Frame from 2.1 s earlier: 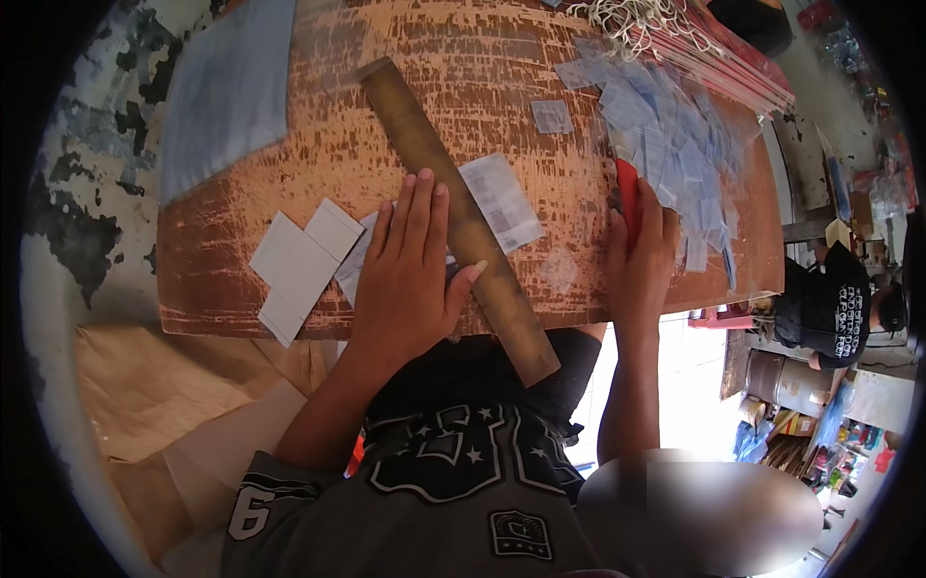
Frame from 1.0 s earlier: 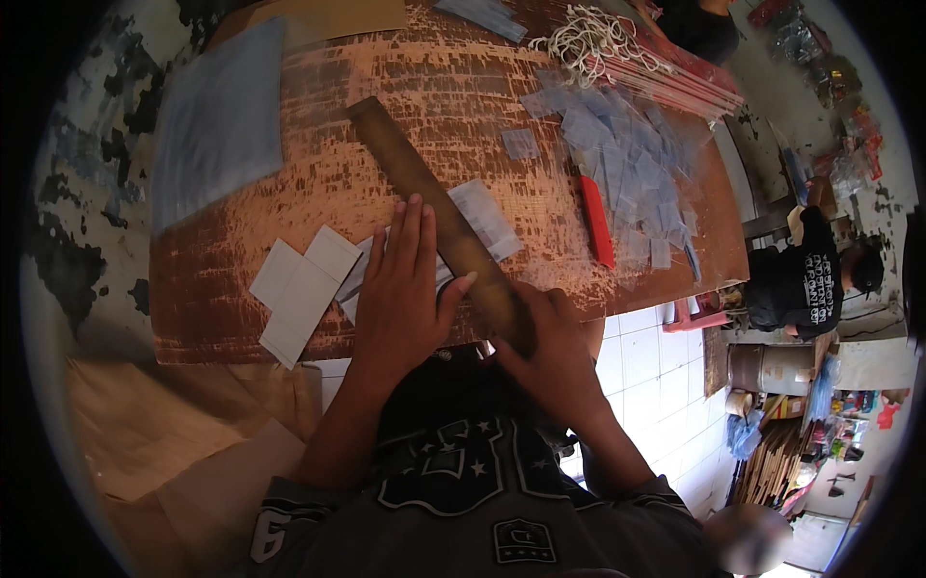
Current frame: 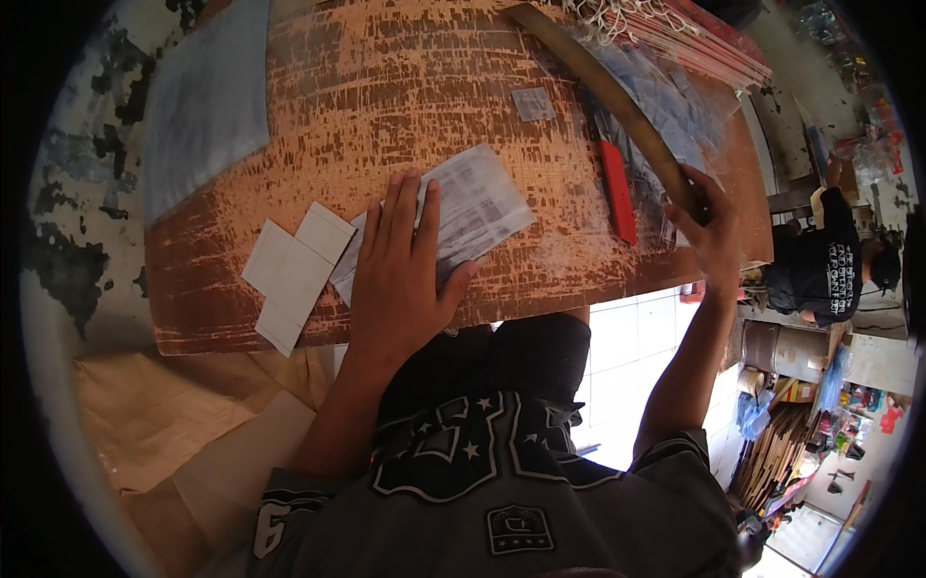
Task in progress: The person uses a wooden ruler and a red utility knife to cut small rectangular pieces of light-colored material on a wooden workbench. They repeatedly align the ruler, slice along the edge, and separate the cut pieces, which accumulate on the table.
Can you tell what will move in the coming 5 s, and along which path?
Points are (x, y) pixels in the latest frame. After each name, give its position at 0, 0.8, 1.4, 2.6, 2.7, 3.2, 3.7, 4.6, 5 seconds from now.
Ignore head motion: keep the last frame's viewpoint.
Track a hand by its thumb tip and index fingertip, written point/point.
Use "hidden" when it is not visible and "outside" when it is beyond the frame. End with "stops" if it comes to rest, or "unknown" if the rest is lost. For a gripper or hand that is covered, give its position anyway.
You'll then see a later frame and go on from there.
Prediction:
small clear plastic piece: hidden hidden hidden (502, 207) (497, 187) (600, 166) (632, 125) stops
right hand: (667, 210)/(681, 169) (516, 246)/(506, 213) (519, 241)/(506, 216) (511, 203)/(513, 196) (514, 182)/(518, 186) (641, 145)/(631, 147) (516, 243)/(509, 210) (506, 216)/(508, 204) (519, 188)/(522, 193)

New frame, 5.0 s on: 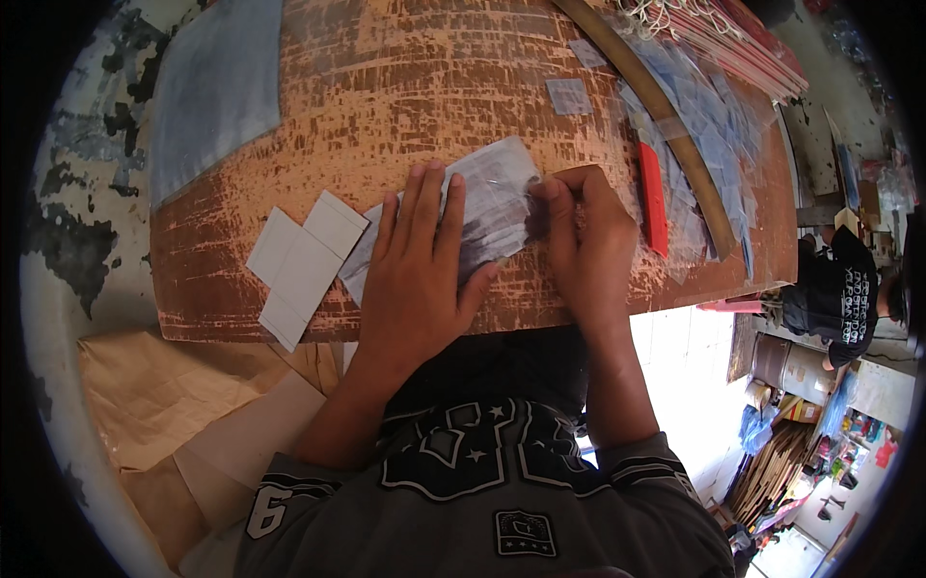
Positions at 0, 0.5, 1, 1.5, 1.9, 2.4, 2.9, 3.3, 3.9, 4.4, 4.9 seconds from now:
white T-shaped cardboard template: (302, 264) (302, 264) (302, 264) (302, 264) (302, 264) (302, 264) (303, 256) (310, 241) (242, 105) stops
left hand: (487, 266)/(457, 176) (492, 263)/(455, 175) (491, 262)/(455, 175) (497, 264)/(456, 172) (395, 248)/(400, 208) (311, 273)/(241, 218) (316, 265)/(254, 206) (268, 228)/(252, 231) (198, 122)/(176, 103) (511, 450)/(544, 412) (516, 534)/(579, 498)
right hand: (548, 186)/(551, 192) (547, 167)/(553, 178) (540, 212)/(547, 188) (511, 230)/(512, 217) (507, 228)/(507, 215) (504, 232)/(505, 219) (504, 232)/(503, 216) (500, 235)/(501, 220) stops

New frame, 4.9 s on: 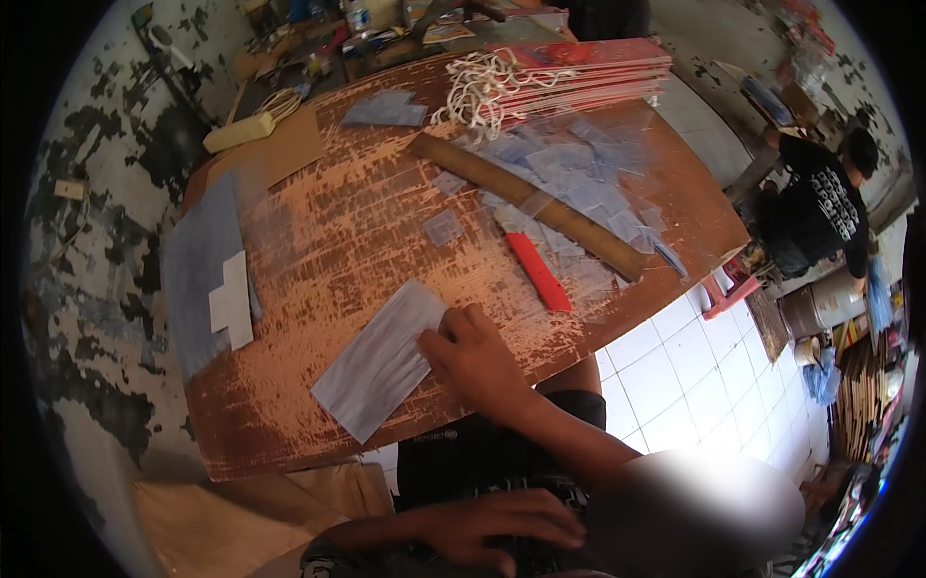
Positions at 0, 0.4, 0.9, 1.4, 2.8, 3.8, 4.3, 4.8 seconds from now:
red utility knife: (538, 272) (538, 272) (538, 272) (538, 272) (538, 272) (455, 337) (447, 347) (449, 350)
left hand: outside/(577, 537) (434, 573)/(520, 508) (428, 552)/(475, 497) (443, 544)/(470, 505) (409, 350)/(403, 341) (414, 352)/(388, 313) (418, 352)/(390, 310) (415, 354)/(395, 309)
right hand: (436, 355)/(430, 346) (437, 359)/(428, 348) (437, 359)/(426, 347) (435, 360)/(424, 348) (470, 336)/(461, 317) (488, 358)/(457, 318) (488, 370)/(440, 329) (491, 377)/(446, 333)

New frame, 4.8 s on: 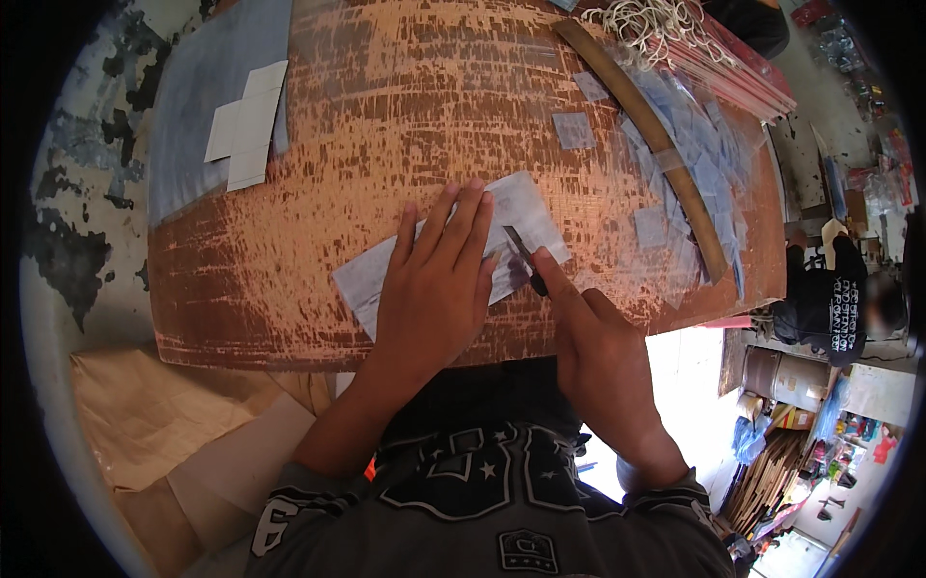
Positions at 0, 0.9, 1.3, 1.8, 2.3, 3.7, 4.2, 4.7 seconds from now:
red utility knife: (541, 276) (542, 289) (547, 301) (562, 334) (575, 289) (520, 242) (533, 273) (554, 313)
left hand: (485, 261)/(485, 198) (489, 261)/(498, 199) (487, 258)/(497, 197) (487, 255)/(496, 200) (484, 250)/(461, 186) stops
right hand: (568, 323)/(544, 255) (571, 332)/(546, 264) (575, 348)/(552, 279) (585, 374)/(568, 311) (588, 325)/(583, 270) (542, 284)/(523, 217) (558, 323)/(535, 252) (579, 360)/(559, 294)

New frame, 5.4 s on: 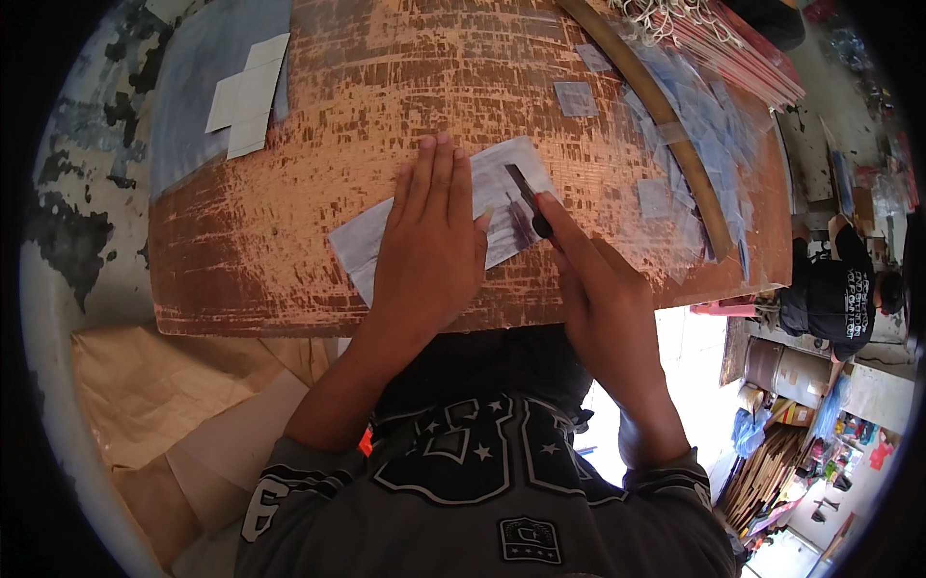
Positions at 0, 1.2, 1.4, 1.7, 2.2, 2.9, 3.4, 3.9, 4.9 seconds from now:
red utility knife: (541, 220) (526, 223) (535, 243) (548, 270) (561, 301) (644, 178) stops
right hand: (566, 262)/(548, 202) (552, 271)/(529, 198) (563, 289)/(540, 222) (576, 319)/(553, 248) (586, 347)/(565, 285) (634, 205)/(655, 161) (552, 232)/(546, 202) (546, 238)/(539, 217) (545, 244)/(542, 222)

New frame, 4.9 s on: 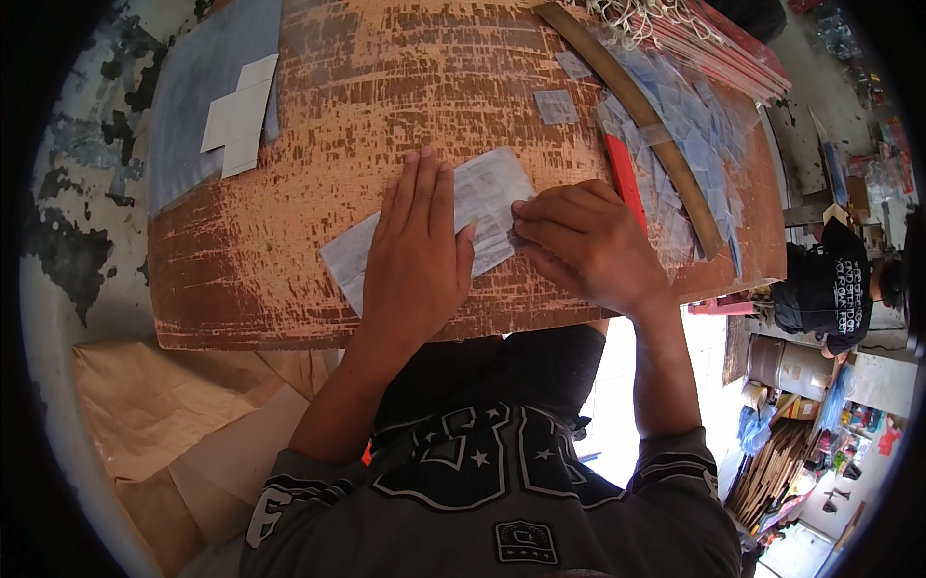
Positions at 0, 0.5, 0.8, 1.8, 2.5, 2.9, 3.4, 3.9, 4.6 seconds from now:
small clear plastic piece: hidden hidden hidden (515, 208) (514, 203) (515, 181) (509, 161) (593, 193) hidden
right hand: (534, 252)/(529, 230) (537, 256)/(532, 233) (535, 253)/(530, 231) (533, 245)/(524, 228) (522, 224)/(522, 210) (527, 167)/(534, 167) (526, 132)/(531, 136) (590, 198)/(593, 197) (517, 241)/(516, 223)

